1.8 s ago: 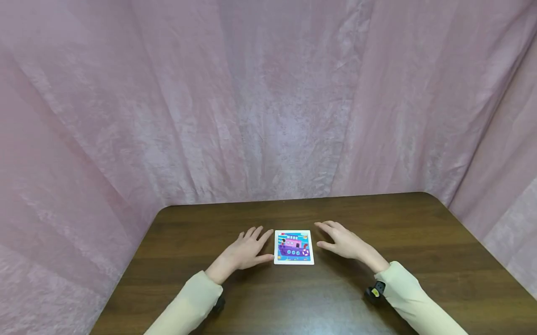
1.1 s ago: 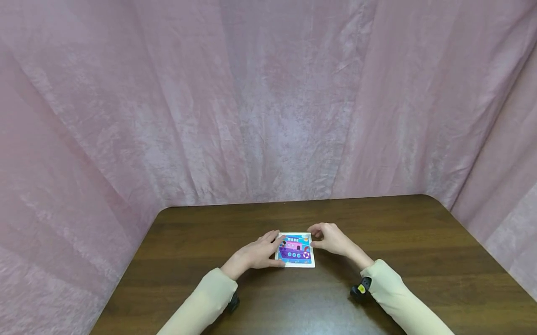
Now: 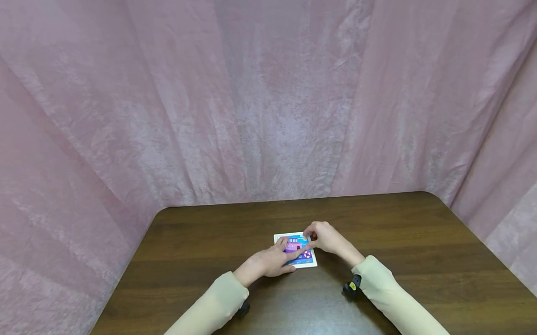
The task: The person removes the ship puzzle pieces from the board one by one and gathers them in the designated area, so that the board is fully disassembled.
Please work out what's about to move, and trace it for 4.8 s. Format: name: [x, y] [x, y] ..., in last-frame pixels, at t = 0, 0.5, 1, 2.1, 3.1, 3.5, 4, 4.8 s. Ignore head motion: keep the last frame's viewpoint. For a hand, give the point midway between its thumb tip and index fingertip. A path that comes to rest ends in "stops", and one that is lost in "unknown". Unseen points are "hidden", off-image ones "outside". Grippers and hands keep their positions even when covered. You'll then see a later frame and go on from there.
blue corner puzzle piece with sun and cloud: [304, 239] [305, 238] [305, 238] [314, 232] [322, 232] stops
right hand: [302, 240] [303, 240] [302, 237] [313, 227] [320, 227] [318, 230] [317, 229] [310, 227]

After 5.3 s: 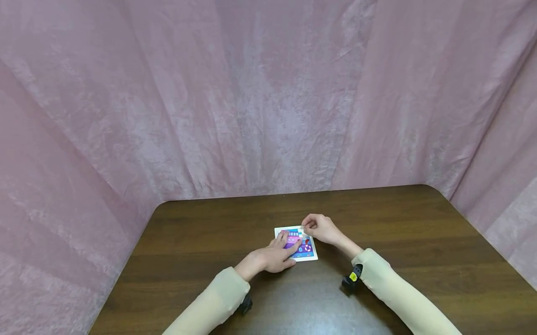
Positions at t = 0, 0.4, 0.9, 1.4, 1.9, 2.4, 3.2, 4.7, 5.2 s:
blue puzzle piece with ship cabin windows: [293, 234] [293, 234] [293, 234] [293, 233] [293, 232] [294, 233] [303, 228] [328, 224] [333, 223]
right hand: [302, 228] [300, 233] [299, 234] [299, 233] [298, 232] [297, 230] [307, 225] [331, 220] [336, 219]

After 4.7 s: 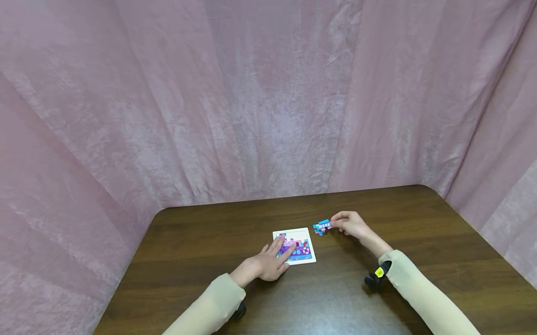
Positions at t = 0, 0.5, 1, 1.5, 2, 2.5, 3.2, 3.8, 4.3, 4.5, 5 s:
right hand: [327, 221] [333, 221] [336, 221] [338, 223] [336, 220] [324, 224] [307, 232] [303, 236] [300, 235] [295, 235] [288, 235]

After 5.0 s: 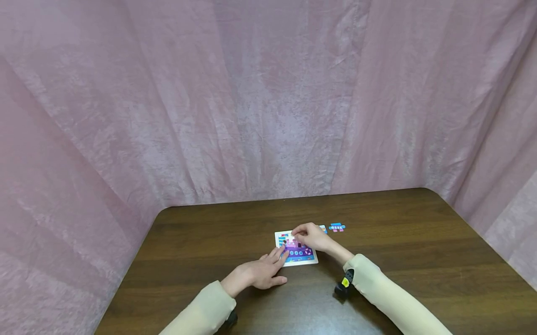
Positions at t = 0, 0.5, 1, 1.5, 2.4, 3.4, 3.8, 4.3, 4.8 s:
blue, white and red corner puzzle piece: [283, 239] [283, 239] [283, 239] [284, 239] [292, 234] [309, 232] [316, 232] [322, 229] [326, 228]
right hand: [291, 236] [287, 236] [286, 233] [284, 234] [294, 229] [310, 227] [316, 228] [322, 226] [328, 224]

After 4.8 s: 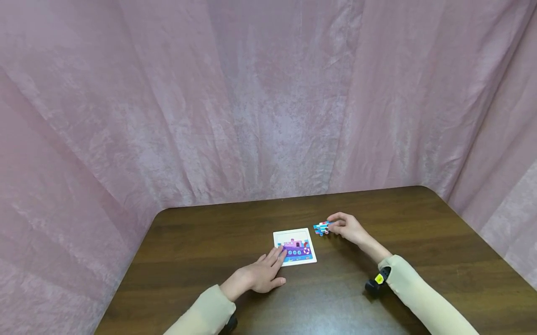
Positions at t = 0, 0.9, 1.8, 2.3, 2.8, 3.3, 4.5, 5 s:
blue, white and red corner puzzle piece: [324, 227] [335, 224] [344, 223] [348, 223] stops
right hand: [325, 223] [336, 220] [344, 221] [349, 220] [350, 221] [350, 222] [352, 224] [340, 220]

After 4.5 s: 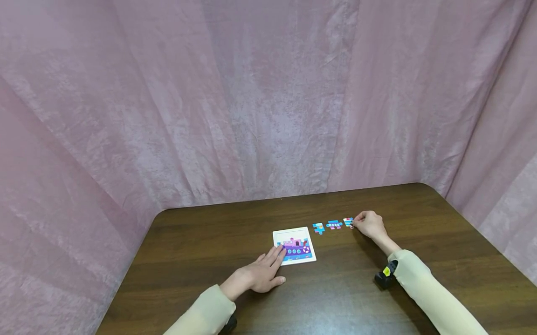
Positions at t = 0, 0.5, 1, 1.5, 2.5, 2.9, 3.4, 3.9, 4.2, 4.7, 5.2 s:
pink and blue edge puzzle piece: [304, 243] [304, 243] [304, 243] [304, 243] [305, 243] [305, 243] [305, 240] [309, 238] [313, 239] [321, 239] [325, 242]
right hand: [352, 222] [339, 219] [321, 230] [307, 240] [304, 242] [305, 241] [305, 237] [310, 232] [314, 232] [321, 232] [326, 236]

